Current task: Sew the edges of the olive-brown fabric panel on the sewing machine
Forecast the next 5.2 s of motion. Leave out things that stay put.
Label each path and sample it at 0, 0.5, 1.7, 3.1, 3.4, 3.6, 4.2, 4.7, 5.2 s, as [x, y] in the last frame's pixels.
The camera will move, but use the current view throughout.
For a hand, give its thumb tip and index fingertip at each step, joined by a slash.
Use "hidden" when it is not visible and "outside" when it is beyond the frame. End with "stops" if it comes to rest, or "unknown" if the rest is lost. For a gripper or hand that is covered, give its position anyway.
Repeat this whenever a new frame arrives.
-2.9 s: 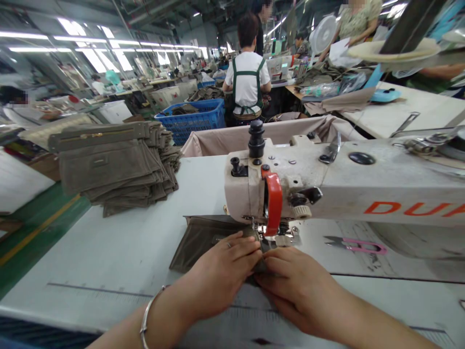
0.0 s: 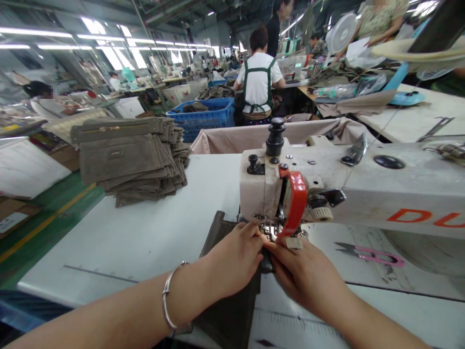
olive-brown fabric panel: [229, 286] [227, 271] [231, 279] [236, 260] [236, 250] [238, 241] [236, 219] [235, 202] [235, 199]
left hand: [267, 256]/[274, 252] [221, 246]/[210, 242] outside [265, 308]/[273, 280] [257, 321]/[266, 312] [255, 305]/[267, 297] [255, 261]/[265, 259] [256, 236]/[263, 236] [253, 230]/[262, 230]
right hand: [278, 259]/[264, 245] [268, 270]/[260, 265] outside unknown

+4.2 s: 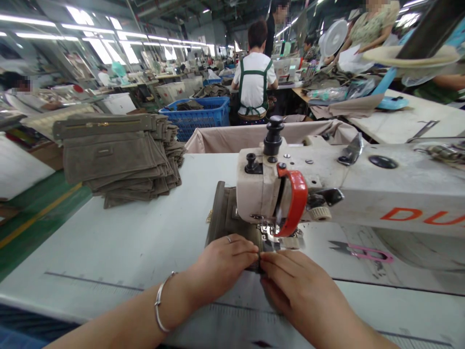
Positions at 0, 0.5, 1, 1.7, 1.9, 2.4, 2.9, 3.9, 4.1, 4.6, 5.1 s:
olive-brown fabric panel: [232, 219] [231, 202] [231, 199] [224, 263] [224, 262] [222, 262] [222, 259] [224, 214] [224, 209] [223, 222] [223, 214]
left hand: [251, 262]/[261, 259] [252, 236]/[259, 236] [250, 230]/[258, 230] [251, 250]/[259, 245] [255, 274]/[260, 252] [254, 301]/[265, 279] [258, 297]/[270, 279] [247, 246]/[255, 238] [246, 244]/[253, 239] [258, 249]/[260, 248] [255, 233]/[257, 237]
right hand: [269, 275]/[259, 266] [267, 258]/[258, 247] [265, 255]/[256, 247] [271, 259]/[263, 260] [272, 268]/[263, 268] [279, 271]/[264, 271] [280, 269]/[263, 269] [280, 251]/[272, 243] [282, 242]/[286, 250] [271, 253]/[263, 252] [273, 241]/[268, 241]

